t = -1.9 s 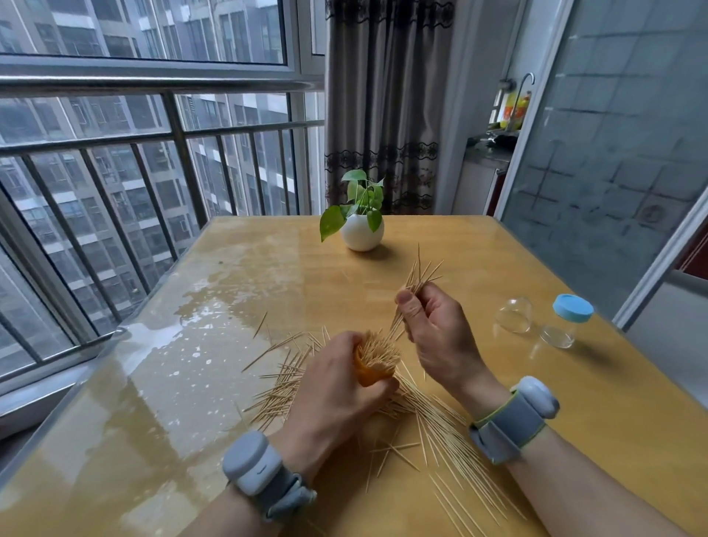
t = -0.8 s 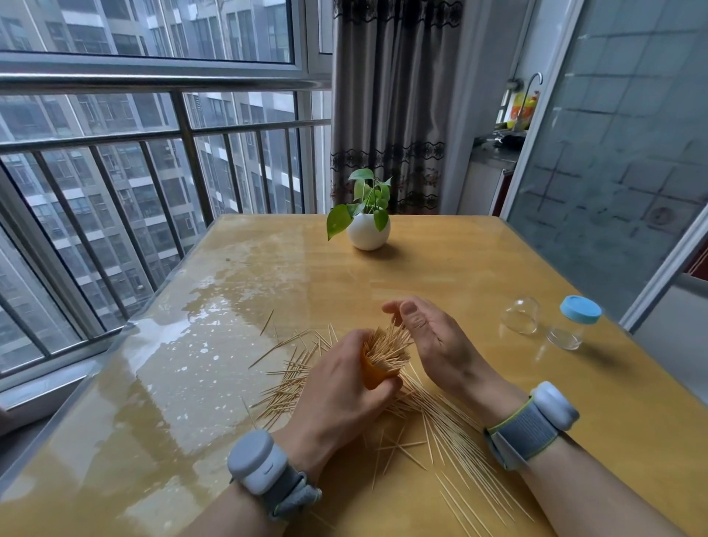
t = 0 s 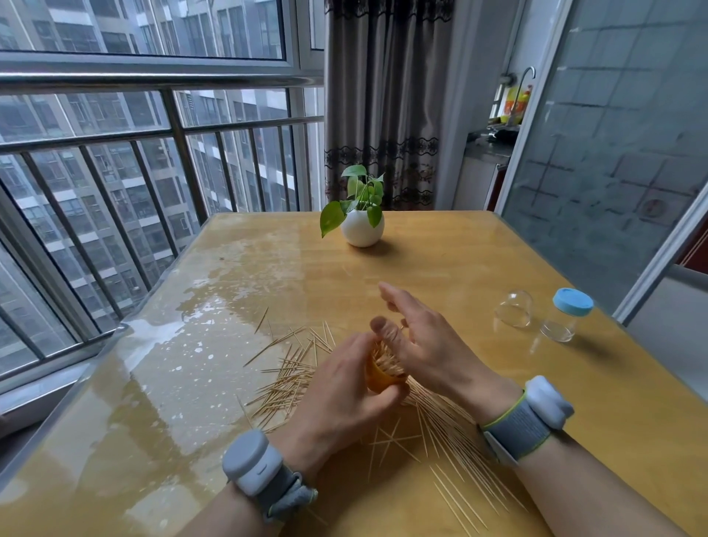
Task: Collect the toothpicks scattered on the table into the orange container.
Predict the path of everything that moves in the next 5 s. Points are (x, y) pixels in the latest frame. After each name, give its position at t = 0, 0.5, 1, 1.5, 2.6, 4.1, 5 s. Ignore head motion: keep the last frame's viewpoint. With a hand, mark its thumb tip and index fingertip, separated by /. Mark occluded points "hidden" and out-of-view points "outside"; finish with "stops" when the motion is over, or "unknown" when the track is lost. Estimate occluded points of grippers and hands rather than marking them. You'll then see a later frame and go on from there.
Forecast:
orange toothpick container: (384, 371) (375, 380) (341, 343) (363, 354) stops
bunch of wooden toothpicks: hidden hidden hidden hidden (375, 305) (369, 332) (373, 334)
left hand: (409, 383)/(394, 349) (404, 384)/(396, 357) (363, 348)/(339, 308) (384, 364)/(376, 335) (393, 359)/(377, 336) (385, 361)/(372, 327) (388, 362)/(374, 328)
right hand: (373, 313)/(375, 279) (357, 333)/(362, 292) (425, 346)/(454, 355) (392, 386)/(413, 379) (368, 324)/(372, 331) (391, 340)/(392, 343) (397, 336)/(384, 335)

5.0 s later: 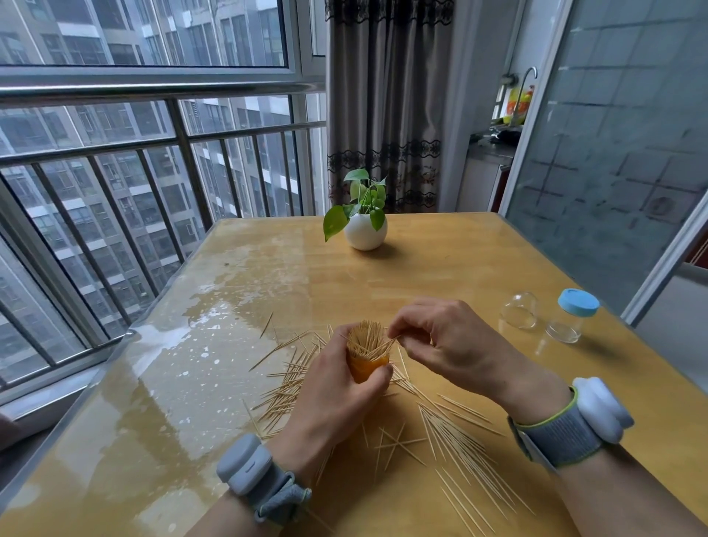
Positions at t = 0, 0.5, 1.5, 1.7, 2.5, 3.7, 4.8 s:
orange toothpick container: (368, 359) (377, 366) (379, 361) (371, 353) (379, 368) (221, 375) (296, 351)
bunch of wooden toothpicks: hidden hidden hidden hidden hidden (317, 389) (352, 344)
left hand: (392, 365)/(378, 331) (406, 379)/(397, 351) (405, 370)/(393, 342) (398, 361)/(385, 330) (400, 375)/(388, 347) (248, 383)/(226, 348) (324, 362)/(290, 307)
right hand: (401, 339)/(387, 338) (380, 329)/(369, 312) (388, 318)/(377, 314) (390, 314)/(373, 302) (386, 325)/(377, 292) (328, 447)/(331, 372) (349, 356)/(358, 366)

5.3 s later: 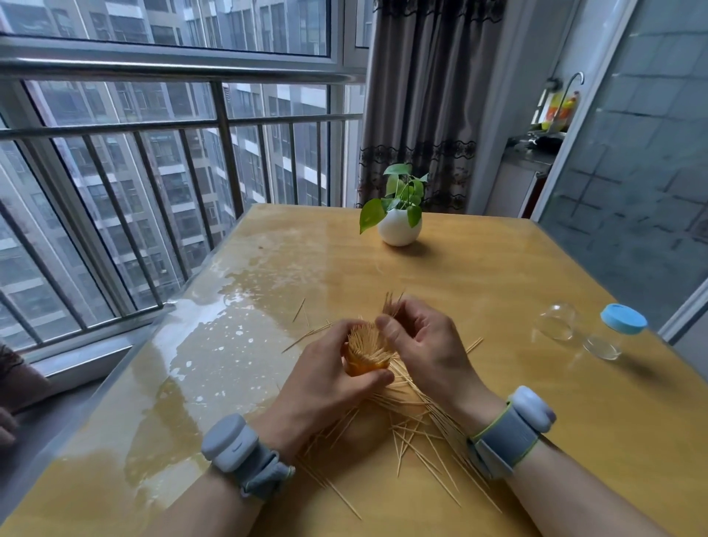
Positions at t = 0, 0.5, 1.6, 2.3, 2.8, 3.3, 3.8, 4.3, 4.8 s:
orange toothpick container: (366, 359) (381, 379) (329, 337) (317, 331) (328, 338) (332, 341) (345, 350) stops
bunch of wooden toothpicks: (388, 316) (381, 358) hidden hidden hidden hidden hidden hidden hidden
bunch of wooden toothpicks: hidden hidden hidden (356, 391) (379, 285) (334, 321) hidden hidden hidden
left hand: (392, 373)/(374, 328) (408, 398)/(400, 350) (351, 345)/(335, 309) (341, 336)/(320, 302) (352, 344)/(333, 308) (359, 348)/(341, 311) (370, 362)/(356, 330) (373, 361)/(357, 320) (368, 357)/(350, 317)
right hand: (378, 320)/(381, 328) (364, 305)/(360, 291) (349, 277)/(349, 286) (368, 399)/(378, 395) (370, 293)/(372, 305) (339, 307)/(339, 295) (323, 308)/(332, 286) outside/(403, 481) (378, 442)/(395, 396)

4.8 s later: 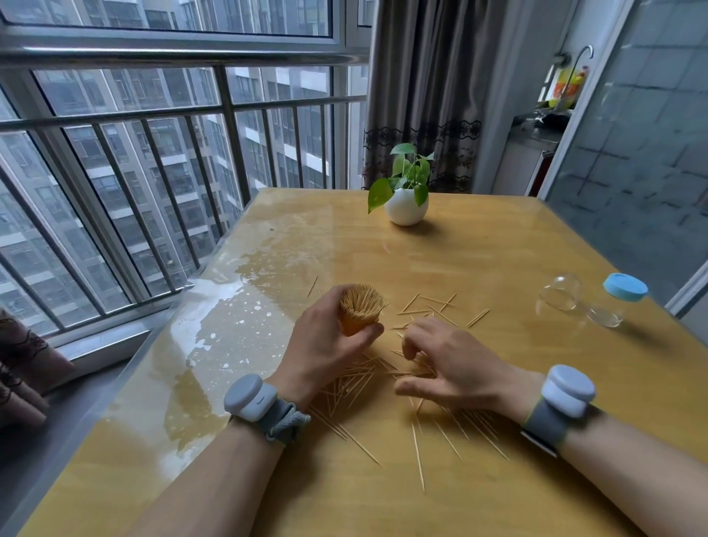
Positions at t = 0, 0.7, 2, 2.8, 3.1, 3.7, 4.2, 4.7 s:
orange toothpick container: (358, 316) (343, 303) (303, 290) (304, 290) (339, 300) (365, 320) (366, 319) (371, 327)
bunch of wooden toothpicks: hidden hidden (331, 356) (335, 346) (395, 290) (380, 278) (372, 299) hidden
left hand: (381, 324)/(363, 288) (368, 307)/(345, 274) (325, 289)/(285, 255) (327, 290)/(287, 255) (365, 306)/(328, 261) (390, 328)/(370, 291) (390, 328)/(373, 292) (395, 337)/(385, 300)
right hand: (393, 398)/(407, 360) (420, 320)/(441, 286) (349, 367)/(345, 340) (357, 346)/(370, 346) (388, 299)/(395, 309) (375, 289)/(378, 301) (390, 283)/(366, 276) (376, 291)/(365, 262)

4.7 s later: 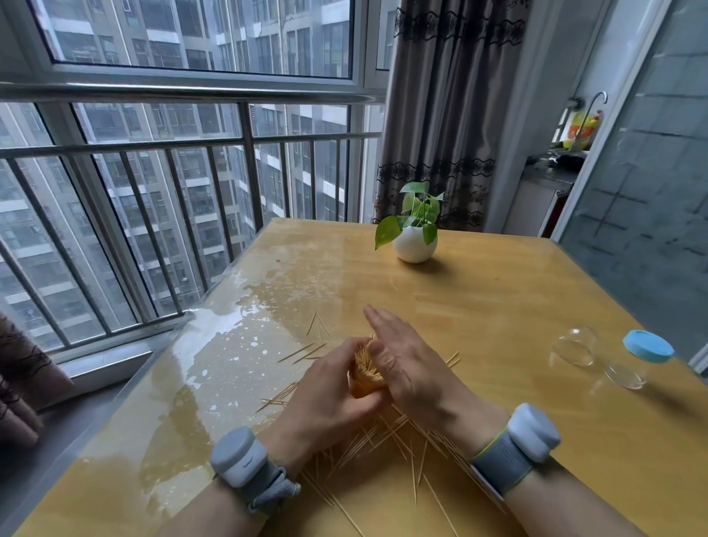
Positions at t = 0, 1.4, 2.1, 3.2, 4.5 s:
orange toothpick container: (367, 378) (372, 377) (374, 383) (240, 357) (251, 368)
left hand: (392, 391)/(384, 348) (394, 389)/(388, 352) (396, 396)/(392, 357) (264, 377)/(240, 315) (378, 404)/(355, 350)
right hand: (373, 342)/(366, 305) (396, 323)/(397, 339) (380, 342)/(383, 347) (313, 338)/(310, 337) (403, 391)/(402, 361)

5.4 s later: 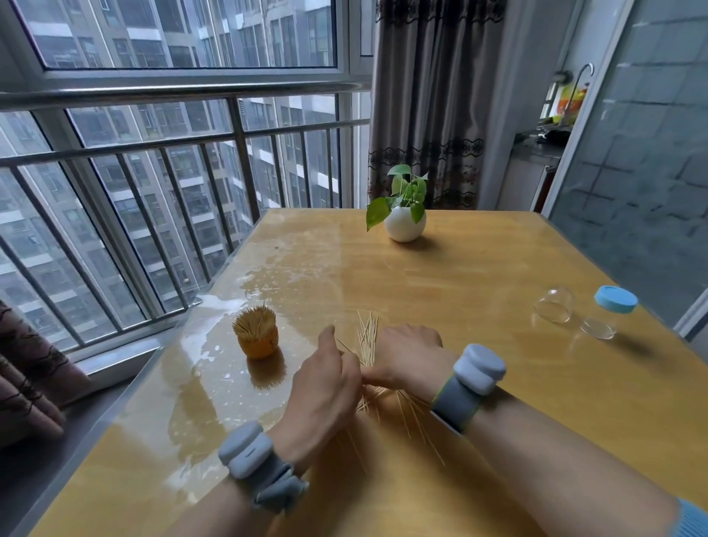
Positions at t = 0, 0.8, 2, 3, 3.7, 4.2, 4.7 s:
orange toothpick container: (259, 339) (259, 339) (259, 330) (390, 331) (392, 333) (400, 338) (390, 333)
bunch of wooden toothpicks: (367, 349) (372, 363) (373, 350) (405, 298) (391, 316) (401, 323) (389, 318)
left hand: (344, 351)/(330, 317) (337, 368)/(334, 333) (286, 324)/(223, 291) (418, 335)/(379, 280) (415, 337)/(378, 273) (426, 345)/(379, 272) (412, 337)/(362, 270)
right hand: (348, 367)/(384, 364) (368, 376)/(413, 389) (376, 356)/(389, 370) (399, 295)/(402, 310) (395, 305)/(388, 279) (404, 287)/(403, 293) (400, 322)/(381, 309)

